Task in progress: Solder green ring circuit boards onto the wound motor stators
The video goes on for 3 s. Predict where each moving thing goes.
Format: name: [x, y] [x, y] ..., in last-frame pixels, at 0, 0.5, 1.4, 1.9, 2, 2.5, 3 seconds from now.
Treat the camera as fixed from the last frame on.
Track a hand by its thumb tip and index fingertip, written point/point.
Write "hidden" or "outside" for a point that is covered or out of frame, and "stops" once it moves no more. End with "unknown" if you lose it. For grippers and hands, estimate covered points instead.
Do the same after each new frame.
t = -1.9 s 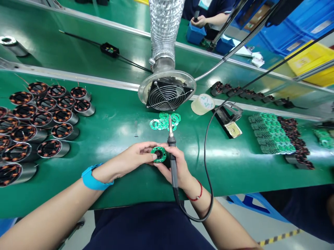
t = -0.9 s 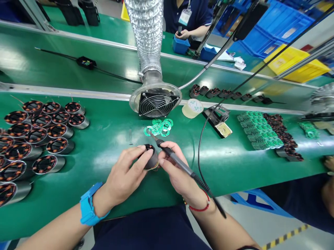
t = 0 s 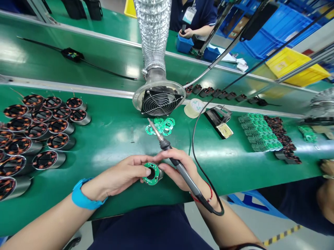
soldering iron: [176, 163] [169, 167] [172, 158] [173, 157] [176, 157] [176, 151] [180, 152]
motor stator with green ring board: [152, 174] [143, 160] [147, 157] [148, 158] [149, 162] [144, 155] [152, 158]
left hand: [155, 174]/[161, 167] [149, 167]/[156, 153] [153, 160]/[152, 147] [155, 159]/[161, 157] [155, 162]/[163, 161] [147, 158]/[148, 143] [149, 158]/[149, 148]
right hand: [159, 165]/[159, 157] [161, 162]/[153, 166] [154, 169]/[159, 144] [156, 165]/[160, 147] [163, 159]/[166, 147] [159, 153]/[162, 141] [167, 152]/[167, 140]

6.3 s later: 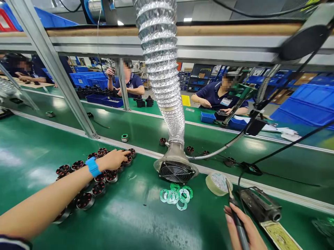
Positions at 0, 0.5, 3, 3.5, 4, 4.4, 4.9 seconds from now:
soldering iron: [237, 222] [241, 224] [238, 223] [245, 226] [242, 219] [242, 222] [248, 231]
copper-wound motor stator: hidden hidden [189, 149] [189, 149] [165, 145] hidden hidden
left hand: [120, 162]/[126, 163] [139, 145]/[141, 144] [153, 149]/[157, 142] unknown
right hand: [226, 215]/[226, 205] [228, 218]/[227, 207] [228, 214]/[227, 206] [235, 214]/[229, 204] [231, 215]/[230, 207] [232, 214]/[229, 205] [237, 216]/[232, 204]

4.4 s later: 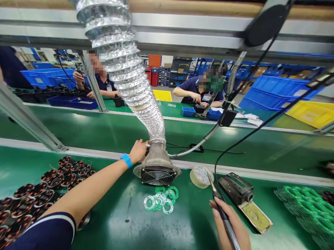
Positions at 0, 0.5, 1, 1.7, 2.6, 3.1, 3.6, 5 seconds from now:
soldering iron: [223, 214] [228, 224] [233, 235] [191, 229] [170, 244] outside outside outside
copper-wound motor stator: hidden hidden hidden [76, 230] outside outside [133, 244] [145, 247]
left hand: [151, 150]/[149, 146] [155, 146]/[153, 142] [87, 201]/[88, 202] [73, 249]/[83, 229] outside/[128, 243] outside outside/[142, 236] outside
right hand: [214, 209]/[210, 199] [218, 210]/[213, 199] [222, 218]/[217, 206] [179, 228]/[181, 213] [158, 247]/[160, 228] outside/[154, 237] outside outside

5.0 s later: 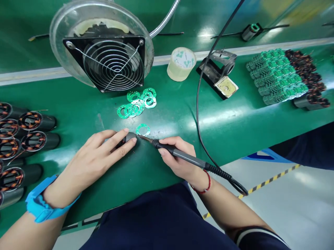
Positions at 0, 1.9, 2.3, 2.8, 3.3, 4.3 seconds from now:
soldering iron: [175, 151] [140, 150] [139, 143] [135, 149] [137, 155] [138, 151]
copper-wound motor stator: [128, 141] [124, 147] [125, 145] [119, 150] [115, 150] [120, 149]
green ring circuit board: [143, 130] [128, 145] [133, 141] [130, 146] [127, 146] [130, 145]
left hand: [115, 149]/[138, 139] [121, 146]/[129, 140] [112, 141]/[116, 144] [116, 141]/[118, 143] [112, 141]/[114, 144] [114, 140]/[115, 144]
right hand: [159, 147]/[157, 145] [122, 160]/[118, 142] [126, 150]/[117, 136] [124, 156]/[106, 138] [129, 150]/[111, 139] [129, 150]/[115, 134]

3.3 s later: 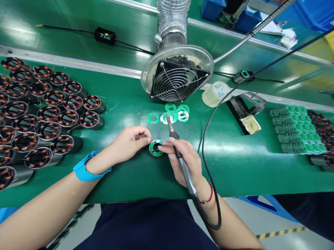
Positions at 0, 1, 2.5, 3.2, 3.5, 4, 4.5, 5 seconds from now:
soldering iron: [181, 160] [178, 157] [194, 168] [171, 152] [169, 152] [185, 162] [196, 171] [173, 150]
left hand: [153, 140]/[151, 142] [153, 139]/[151, 143] [148, 142]/[146, 146] [151, 146]/[150, 145] [153, 144]/[153, 148] [149, 145]/[149, 148] [149, 144]/[147, 148] [156, 144]/[155, 143]
right hand: [169, 153]/[165, 139] [166, 152]/[164, 136] [185, 166]/[175, 158] [162, 151]/[154, 135] [152, 156]/[155, 135] [173, 158]/[170, 144] [185, 169]/[178, 155] [156, 154]/[159, 139]

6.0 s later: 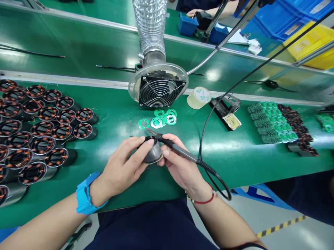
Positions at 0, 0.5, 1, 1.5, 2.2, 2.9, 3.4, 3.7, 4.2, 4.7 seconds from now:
soldering iron: [175, 147] [180, 153] [168, 154] [175, 151] [166, 157] [167, 150] [165, 169] [173, 183] [213, 148] [206, 144]
copper-wound motor stator: [152, 151] [151, 157] [147, 153] [150, 154] [144, 154] [145, 155] [149, 177] [156, 202] [81, 63] hidden
green ring circuit board: [150, 155] [151, 157] [151, 157] [152, 158] [145, 159] [147, 158] [149, 177] [156, 198] [81, 60] hidden
left hand: [142, 154]/[158, 142] [153, 154]/[156, 149] [144, 153]/[149, 142] [152, 155]/[149, 145] [145, 154]/[148, 147] [151, 158]/[154, 149] [153, 181]/[155, 177] [161, 197]/[158, 194] [94, 59]/[85, 66] unknown
right hand: [161, 150]/[162, 138] [163, 155]/[166, 137] [159, 150]/[155, 144] [158, 150]/[161, 136] [156, 153]/[150, 146] [151, 154]/[153, 135] [155, 170]/[146, 156] [160, 180]/[151, 187] [202, 140]/[205, 132] [195, 137]/[193, 129]

